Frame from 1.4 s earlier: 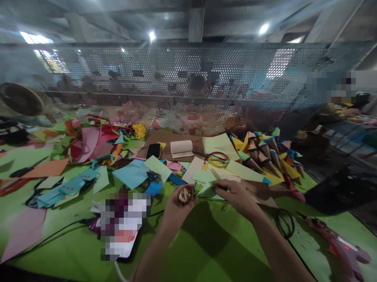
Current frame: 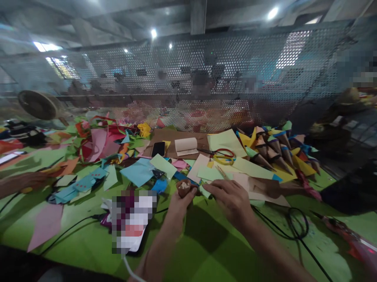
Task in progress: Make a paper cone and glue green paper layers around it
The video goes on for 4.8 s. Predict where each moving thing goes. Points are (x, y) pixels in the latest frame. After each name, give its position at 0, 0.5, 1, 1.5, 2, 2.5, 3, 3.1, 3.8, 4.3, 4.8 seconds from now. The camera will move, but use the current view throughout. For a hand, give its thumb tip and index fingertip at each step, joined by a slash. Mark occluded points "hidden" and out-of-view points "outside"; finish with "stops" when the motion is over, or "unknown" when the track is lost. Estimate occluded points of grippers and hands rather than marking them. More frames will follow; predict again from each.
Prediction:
brown paper cone: (184, 187) (180, 187) (184, 192) (195, 193) (198, 196) (201, 197) (200, 196) (199, 197) (198, 197) (202, 198) (202, 200)
curled light green paper piece: (204, 190) (198, 189) (206, 190) (218, 181) (210, 187) (211, 188) (209, 193) (209, 193) (207, 194) (200, 189) (196, 194)
left hand: (199, 188)/(194, 186) (197, 190)/(190, 185) (199, 193)/(194, 188) (206, 200)/(201, 188) (208, 198)/(204, 190) (209, 202)/(206, 191) (209, 204)/(207, 189) (209, 204)/(207, 189) (198, 191)/(205, 190) (199, 192)/(203, 190) (199, 195)/(202, 192)
right hand: (216, 189)/(204, 186) (213, 192)/(198, 189) (203, 196)/(199, 188) (213, 187)/(215, 183) (206, 192)/(211, 190) (208, 193)/(211, 191) (204, 197)/(208, 194) (204, 196)/(206, 194) (203, 197)/(198, 188) (207, 197)/(201, 194) (202, 201)/(193, 193)

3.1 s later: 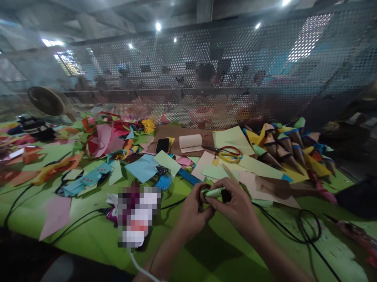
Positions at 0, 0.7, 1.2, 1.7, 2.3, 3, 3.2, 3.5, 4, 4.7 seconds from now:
curled light green paper piece: (214, 192) (212, 192) (205, 188) (200, 192) (211, 189) (211, 192) (210, 192) (211, 193) (205, 195) (199, 194)
left hand: (214, 203)/(212, 188) (203, 190)/(210, 189) (204, 191)/(208, 188) (204, 194)/(206, 190) (211, 198)/(205, 185) (212, 199)/(208, 185) (214, 199)/(209, 185) (214, 202)/(209, 186) (211, 203)/(209, 188) unknown
right hand: (209, 195)/(212, 192) (208, 196)/(203, 187) (212, 196)/(206, 193) (207, 200)/(198, 191) (214, 191)/(214, 191) (211, 193)/(220, 200) (211, 193)/(220, 200) (211, 194)/(220, 201) (205, 200)/(206, 204) (216, 202)/(203, 197)

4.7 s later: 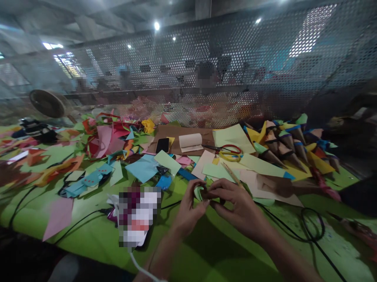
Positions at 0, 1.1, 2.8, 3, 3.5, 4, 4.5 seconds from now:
pink hot glue gun: (360, 233) (360, 233) outside (325, 216) (254, 215) (245, 213) (260, 205)
right hand: (217, 201)/(203, 196) (214, 203)/(201, 192) (376, 244)/(360, 231) (313, 232)/(300, 223) (252, 227)/(246, 217) (244, 227)/(233, 208) (259, 219)/(247, 207)

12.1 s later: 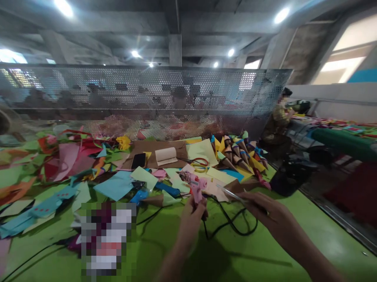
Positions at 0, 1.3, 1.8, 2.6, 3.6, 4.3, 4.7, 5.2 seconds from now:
pink hot glue gun: (196, 187) (199, 190) (202, 191) (206, 193) (207, 193) (226, 197) (253, 192) (227, 210)
long translucent glue stick: (247, 204) (235, 206) (236, 206) (239, 206) (240, 205) (260, 210) (284, 202) (278, 206)
left hand: (207, 197)/(204, 202) (204, 206)/(205, 210) (206, 205)/(207, 209) (208, 210)/(208, 209) (210, 211)/(210, 209) (235, 225)/(235, 211) (178, 213)/(182, 193) (155, 202)/(160, 192)
right hand: (245, 203)/(237, 196) (239, 206)/(236, 205) (238, 207)/(235, 208) (233, 205)/(231, 204) (231, 203)/(228, 201) (220, 209)/(218, 208) (242, 196)/(238, 196) (224, 215)/(224, 224)

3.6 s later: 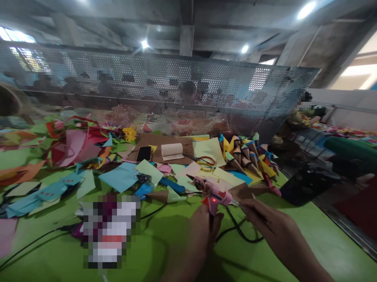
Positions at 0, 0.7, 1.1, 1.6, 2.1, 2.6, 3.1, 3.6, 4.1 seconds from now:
brown paper cone: (160, 196) (160, 196) (162, 194) (164, 192) (164, 184) (154, 184) (156, 186) (173, 185) (187, 178)
curled light green paper piece: (175, 196) (175, 196) (175, 196) (175, 196) (175, 196) (175, 196) (177, 189) (189, 184) (208, 174)
pink hot glue gun: (215, 193) (238, 201) (271, 200) (237, 214) hidden hidden hidden (225, 222) (225, 222)
long translucent glue stick: (253, 211) (277, 220) (307, 214) (297, 217) (279, 211) (264, 206) stops
left hand: (217, 212)/(217, 210) (246, 232)/(246, 216) (184, 211)/(188, 191) (159, 197)/(165, 187) (169, 191)/(168, 180) (166, 188)/(162, 183) (171, 187)/(165, 184) (193, 189)/(185, 189) (200, 181)/(192, 175)
right hand: (244, 208)/(239, 205) (231, 212)/(227, 210) (257, 202)/(251, 201) (233, 219)/(232, 228) unknown

